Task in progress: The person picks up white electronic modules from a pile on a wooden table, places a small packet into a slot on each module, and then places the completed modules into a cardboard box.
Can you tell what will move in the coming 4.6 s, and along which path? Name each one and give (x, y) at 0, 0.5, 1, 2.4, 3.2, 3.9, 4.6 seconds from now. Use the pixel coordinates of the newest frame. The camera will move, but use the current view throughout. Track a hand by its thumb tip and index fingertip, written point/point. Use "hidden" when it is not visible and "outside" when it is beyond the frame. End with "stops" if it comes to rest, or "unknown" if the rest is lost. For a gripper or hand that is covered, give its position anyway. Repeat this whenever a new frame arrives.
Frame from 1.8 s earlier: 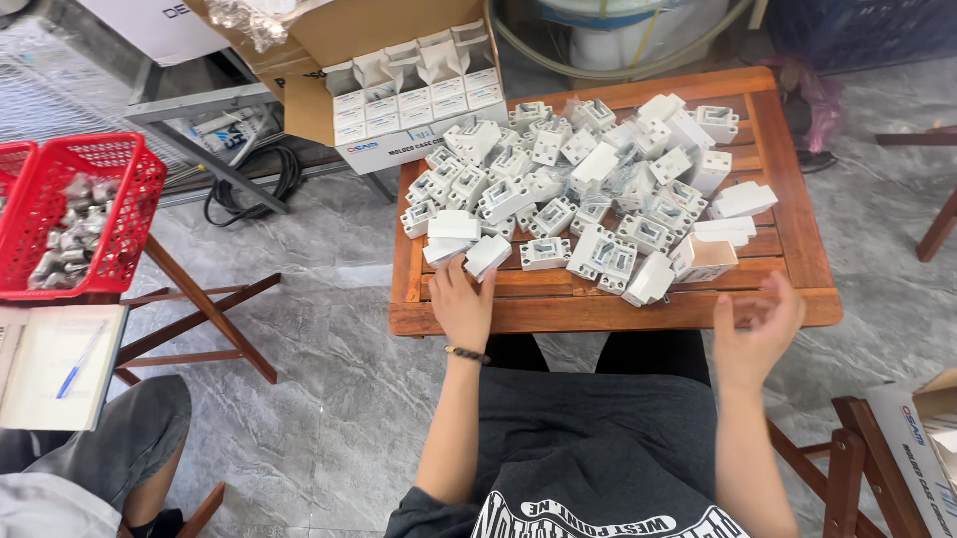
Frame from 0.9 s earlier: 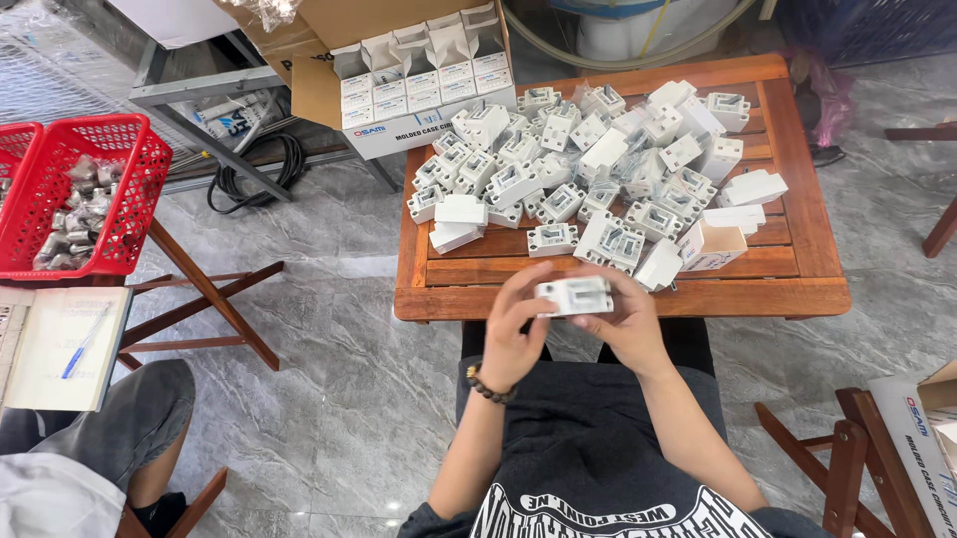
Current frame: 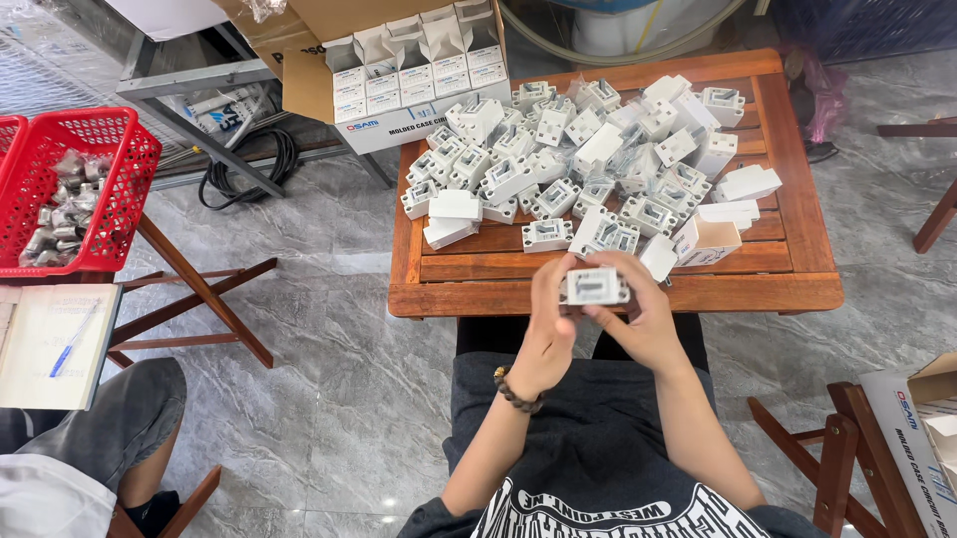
white circuit breaker module: (594, 287) (613, 296) (595, 298) (589, 283) (586, 289) (592, 291) (604, 294)
left hand: (561, 329)/(571, 257) (588, 339)/(594, 264) (605, 296)/(586, 277) (574, 301)/(548, 254) (577, 309)/(540, 267) (590, 312)/(550, 284) (596, 310)/(575, 271)
right hand: (583, 301)/(593, 258) (624, 292)/(611, 268) (644, 356)/(606, 261) (599, 306)/(622, 256) (607, 304)/(625, 253) (589, 315)/(628, 253) (631, 296)/(597, 287)

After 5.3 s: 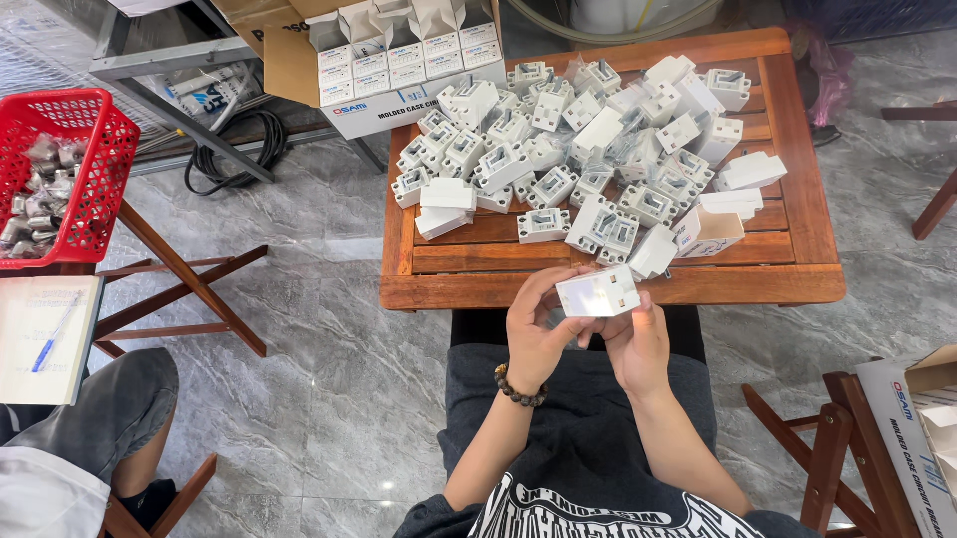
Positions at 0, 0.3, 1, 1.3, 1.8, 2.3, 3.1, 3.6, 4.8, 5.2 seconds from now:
white circuit breaker module: (598, 293) (599, 291) (599, 289) (597, 287) (588, 295) (599, 298) (589, 292) (600, 295) (514, 269) (546, 287)
small white product box: (709, 232) (709, 232) (709, 232) (709, 232) (709, 232) (709, 232) (709, 232) (709, 232) (617, 267) (572, 302)
left hand: (594, 313)/(573, 272) (592, 313)/(566, 275) (585, 311)/(557, 271) (584, 309)/(551, 266) (592, 314)/(567, 269) (588, 315)/(569, 274) (584, 312)/(543, 264) (587, 315)/(559, 272) (503, 292)/(474, 266) (522, 307)/(511, 271)
right hand: (647, 289)/(590, 297) (653, 289)/(629, 251) (633, 289)/(640, 265) (638, 286)/(638, 265) (628, 290)/(614, 273) (630, 295)/(617, 280) (625, 299)/(619, 276) (647, 293)/(624, 286) (638, 271)/(651, 265) (546, 292)/(575, 273)

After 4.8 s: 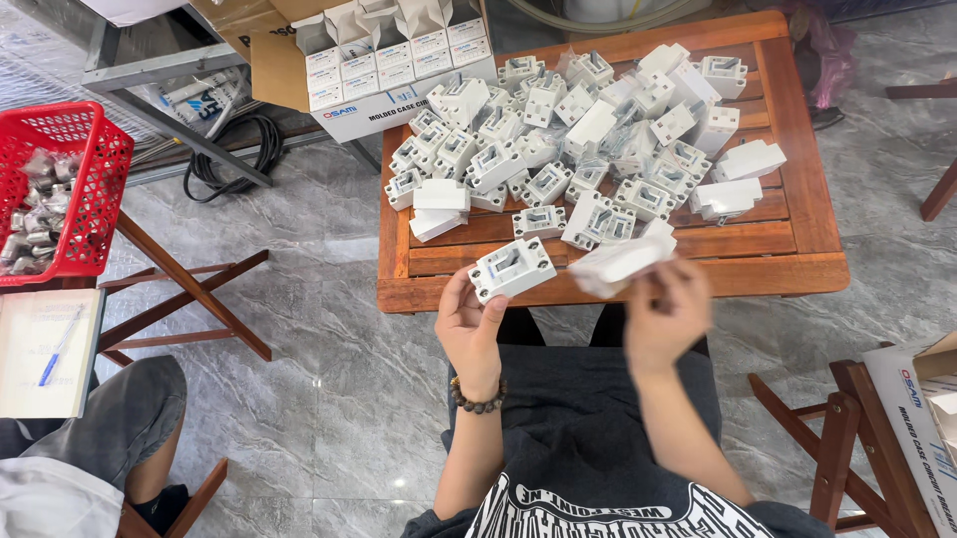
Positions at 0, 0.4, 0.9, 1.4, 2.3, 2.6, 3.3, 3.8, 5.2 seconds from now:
white circuit breaker module: (511, 271) (545, 288) (547, 242) (534, 242) (524, 272) (525, 274) (534, 280) (517, 254) (512, 254)
small white product box: (616, 266) (572, 303) (548, 282) (545, 283) (541, 283) (540, 285) (538, 284) (520, 262) (517, 258)
left hand: (501, 295)/(472, 268) (520, 310)/(509, 273) (535, 264)/(516, 242) (520, 262)/(498, 240) (523, 286)/(507, 262) (531, 288)/(527, 271) (529, 302)/(536, 271) (512, 283)/(472, 241) (496, 278)/(467, 234)
right hand: (639, 268)/(651, 262) (546, 292)/(574, 273) (537, 295)/(565, 275) (536, 288)/(554, 272) (564, 280)/(551, 259) (564, 279)/(550, 254) (548, 301)/(555, 258) (538, 275)/(536, 242) (632, 153)/(625, 164)

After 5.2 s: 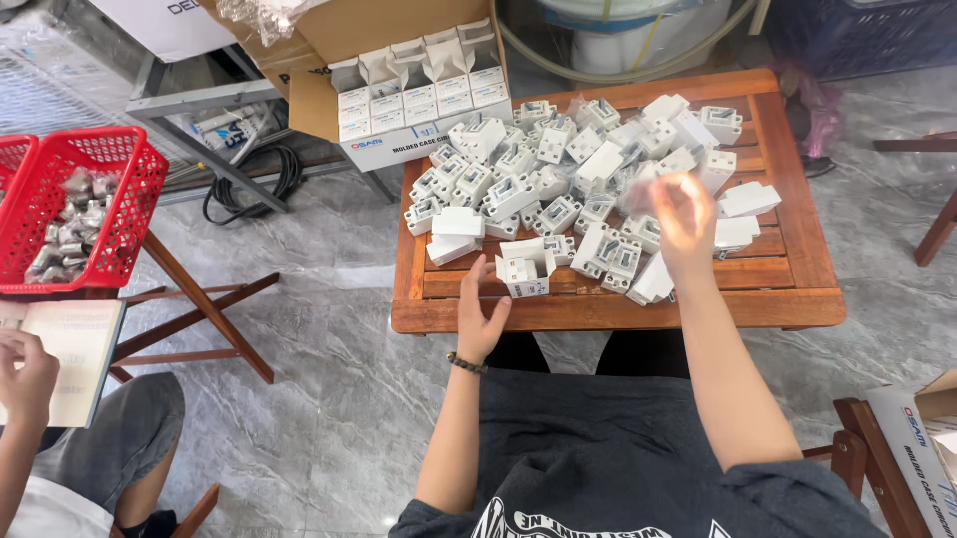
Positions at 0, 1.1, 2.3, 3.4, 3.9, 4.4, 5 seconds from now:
small clear screw packet: (639, 193) (588, 301) (591, 313) (610, 315) (582, 318) (602, 317) (593, 318)
left hand: (508, 298)/(481, 255) (579, 302)/(585, 316) (581, 307)/(581, 302) (605, 322)/(610, 319) (583, 301)/(583, 297) (601, 313)/(598, 308) (593, 306)/(590, 300)
right hand: (639, 184)/(633, 194) (598, 314)/(595, 320) (589, 326)/(588, 320) (594, 333)/(611, 292) (600, 335)/(601, 324) (601, 328)/(601, 323) (598, 338)/(594, 328)

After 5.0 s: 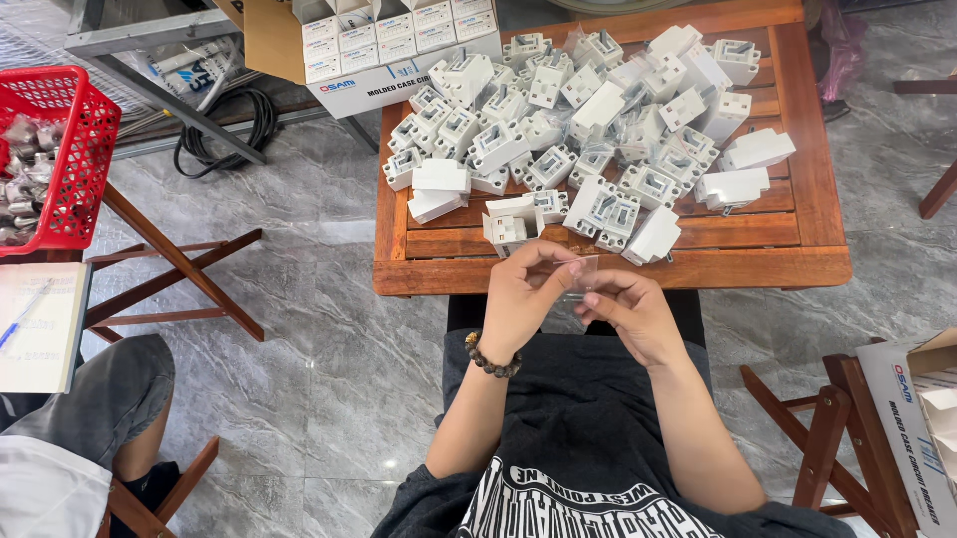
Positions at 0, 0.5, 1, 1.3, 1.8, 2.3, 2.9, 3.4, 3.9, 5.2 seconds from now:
white circuit breaker module: (508, 229) (508, 229) (508, 229) (508, 229) (508, 229) (508, 229) (508, 229) hidden hidden (551, 246)
small white product box: (513, 232) (513, 232) (513, 232) (513, 232) (513, 232) (513, 232) (513, 232) (518, 218) (524, 217) (554, 249)
small clear screw packet: (579, 276) (575, 278) (583, 285) (592, 282) (587, 288) (591, 292) (566, 271) hidden hidden hidden
left hand: (578, 264)/(575, 257) (566, 260)/(565, 256) (580, 268)/(579, 265) (589, 279)/(587, 274) (580, 282)/(576, 272) (577, 293)/(580, 283) (551, 274)/(552, 264) (513, 222)/(515, 217) (522, 219)/(514, 217) (527, 235)/(534, 222)
right hand: (584, 296)/(580, 286) (605, 309)/(605, 282) (586, 306)/(588, 292) (594, 293)/(598, 284) (597, 286)/(595, 275) (601, 285)/(599, 275) (580, 277)/(582, 258) (518, 251)/(553, 177) (522, 249)/(550, 193) (561, 264)/(576, 237)

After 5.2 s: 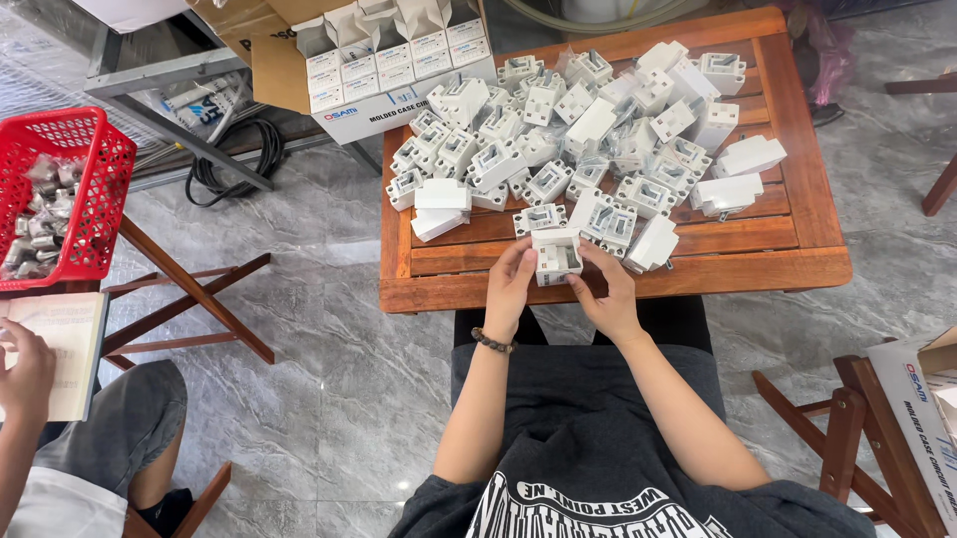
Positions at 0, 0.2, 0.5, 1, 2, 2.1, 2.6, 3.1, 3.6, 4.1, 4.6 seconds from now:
small white product box: (558, 262) (556, 261) (559, 263) (557, 265) (546, 281) (520, 285) (329, 30) (328, 25) (342, 30) stops
left hand: (531, 249)/(537, 236) (542, 251)/(539, 234) (543, 260)/(557, 249) (549, 273)/(556, 255) (542, 301)/(549, 250) (509, 297)/(522, 262) (313, 56)/(302, 23) (307, 39)/outside (319, 18)/outside (327, 16)/outside (322, 12)/outside
right hand: (566, 276)/(579, 249) (567, 274)/(573, 253) (561, 277)/(570, 255) (565, 272)/(595, 240) (591, 266)/(589, 244) (601, 260)/(589, 247) (569, 263)/(570, 265) stops

